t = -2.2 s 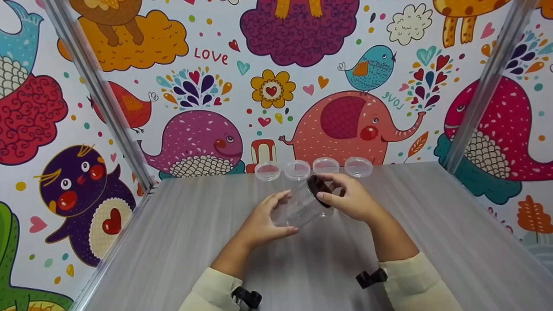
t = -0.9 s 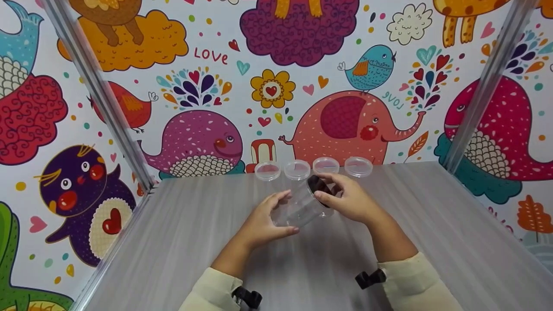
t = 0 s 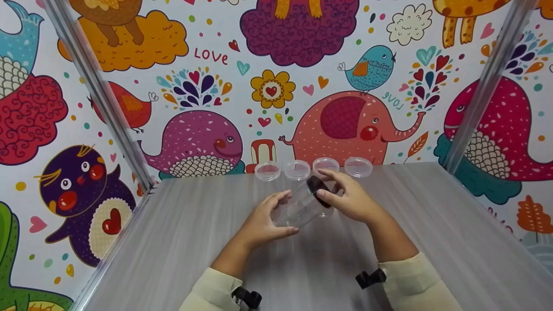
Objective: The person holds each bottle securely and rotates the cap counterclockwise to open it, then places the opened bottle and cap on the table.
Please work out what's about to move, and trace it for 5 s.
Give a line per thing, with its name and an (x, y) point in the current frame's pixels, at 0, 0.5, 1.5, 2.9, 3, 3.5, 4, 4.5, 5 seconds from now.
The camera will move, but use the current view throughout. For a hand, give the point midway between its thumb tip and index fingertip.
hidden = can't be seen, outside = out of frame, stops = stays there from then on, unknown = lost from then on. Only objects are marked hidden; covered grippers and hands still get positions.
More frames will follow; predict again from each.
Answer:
wide clear plastic jar: (302, 206) (301, 205) (254, 193) (190, 191) (190, 191) (189, 190) stops
black screw lid: (320, 191) (320, 189) (353, 179) (381, 186) (381, 188) (374, 195) (368, 195) stops
left hand: (296, 214) (295, 213) (252, 204) (193, 203) (192, 202) (191, 202) (183, 206) (178, 208) (184, 214)
right hand: (317, 187) (315, 190) (351, 175) (384, 187) (383, 188) (376, 197) (373, 201) (371, 202) (380, 194)

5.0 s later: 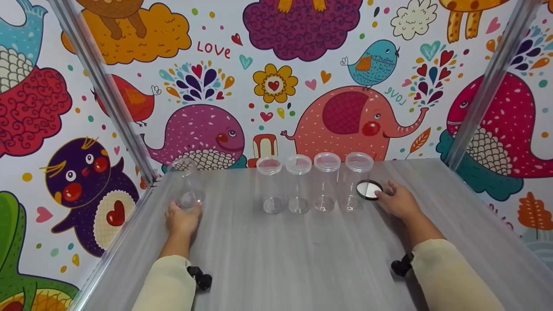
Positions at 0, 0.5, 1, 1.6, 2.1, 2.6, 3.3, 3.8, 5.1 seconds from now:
slim clear plastic bottle: (271, 189) (271, 189) (271, 189) (271, 189) (271, 189) (267, 192) (284, 190) (300, 187) (302, 189)
translucent screw cap: (270, 165) (270, 165) (270, 165) (270, 165) (269, 165) (270, 165) (298, 167) (320, 164) (325, 168)
left hand: (186, 207) (202, 211) (228, 206) (260, 202) (269, 198) (266, 202) (281, 202) (293, 200) (295, 200)
right hand: (381, 189) (384, 182) (387, 175) (386, 165) (376, 162) (365, 164) (345, 166) (334, 166) (324, 173)

